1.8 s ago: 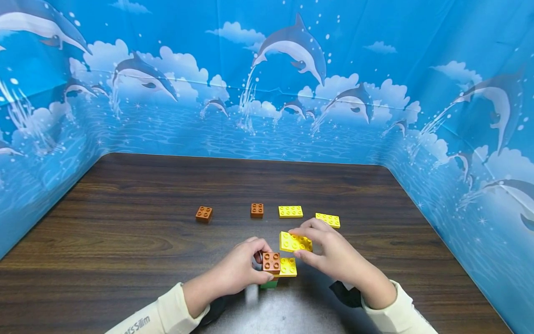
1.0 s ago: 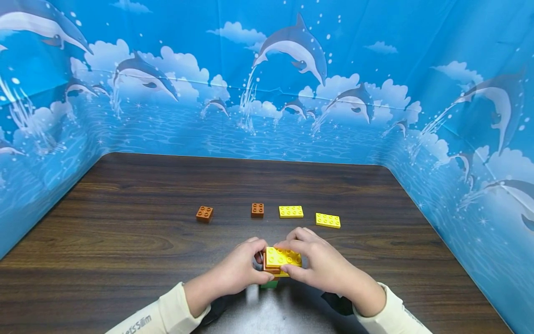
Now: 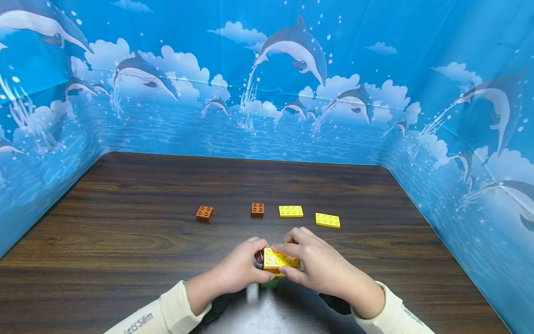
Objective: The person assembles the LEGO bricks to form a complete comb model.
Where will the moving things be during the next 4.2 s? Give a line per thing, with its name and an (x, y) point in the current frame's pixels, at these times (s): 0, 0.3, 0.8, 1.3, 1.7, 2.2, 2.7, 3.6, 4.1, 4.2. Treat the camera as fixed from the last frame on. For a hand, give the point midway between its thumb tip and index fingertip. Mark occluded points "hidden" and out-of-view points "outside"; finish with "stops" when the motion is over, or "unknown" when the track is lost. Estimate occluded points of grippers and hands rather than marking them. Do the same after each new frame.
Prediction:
left hand: (267, 270) (267, 270) (267, 270) (268, 262) (266, 262) (265, 259) (230, 223) (200, 205) (201, 209) (201, 210)

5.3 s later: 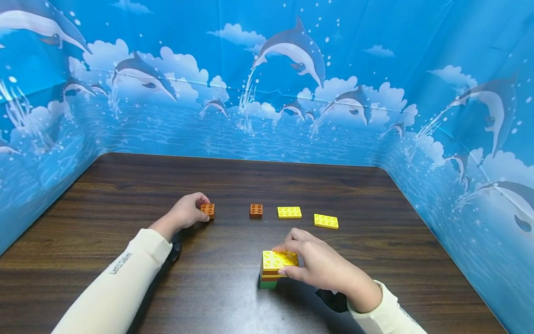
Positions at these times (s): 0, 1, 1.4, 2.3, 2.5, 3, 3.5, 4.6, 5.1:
brown 2x2 LEGO brick: (207, 211) (236, 214) (247, 226) (267, 249) (268, 251) (270, 254) stops
left hand: (203, 213) (232, 216) (245, 228) (265, 251) (266, 253) (268, 258) stops

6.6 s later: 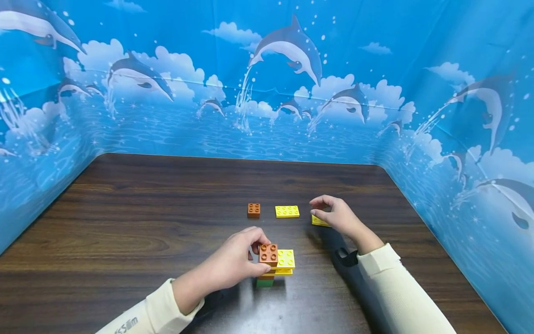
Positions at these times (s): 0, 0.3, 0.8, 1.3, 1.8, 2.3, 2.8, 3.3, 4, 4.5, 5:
yellow 2x4 LEGO plate: (322, 220) (322, 220) (323, 220) (323, 221) (318, 221) (304, 225) (295, 232) (288, 242) (281, 248) (278, 250) (277, 250)
right hand: (306, 208) (310, 208) (315, 218) (317, 221) (311, 222) (296, 225) (288, 233) (281, 242) (272, 249) (269, 251) (268, 251)

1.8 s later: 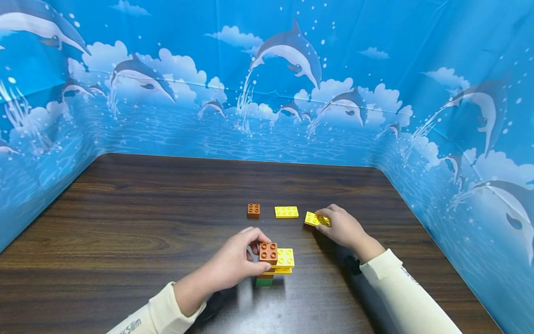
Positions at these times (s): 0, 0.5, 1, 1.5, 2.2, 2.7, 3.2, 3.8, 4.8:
yellow 2x4 LEGO plate: (317, 220) (303, 223) (295, 229) (289, 239) (281, 245) (278, 247) stops
right hand: (310, 222) (295, 225) (288, 232) (281, 241) (272, 247) (269, 249) stops

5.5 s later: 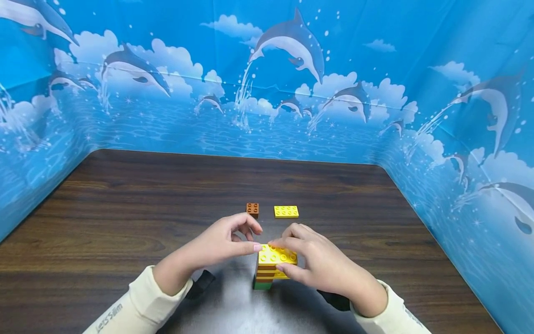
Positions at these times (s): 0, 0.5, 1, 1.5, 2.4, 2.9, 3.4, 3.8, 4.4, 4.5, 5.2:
brown 2x2 LEGO brick: (252, 210) (252, 210) (252, 210) (252, 210) (252, 210) (253, 206) (251, 200) (251, 201) (252, 210) (253, 214) (259, 242)
left hand: (255, 239) (242, 205) (241, 197) (246, 203) (247, 211) (247, 206) (246, 199) (246, 200) (248, 209) (249, 212) (257, 241)

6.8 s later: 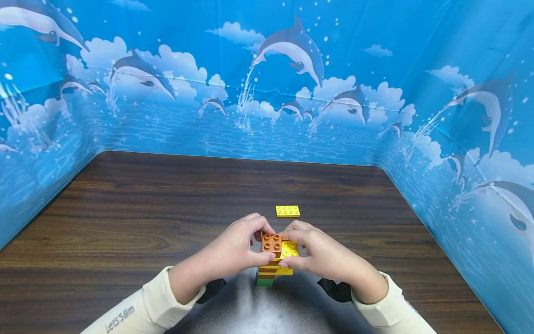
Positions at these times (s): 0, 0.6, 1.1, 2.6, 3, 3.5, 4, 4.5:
right hand: (271, 255) (270, 248) (272, 247) (282, 204) (282, 209) stops

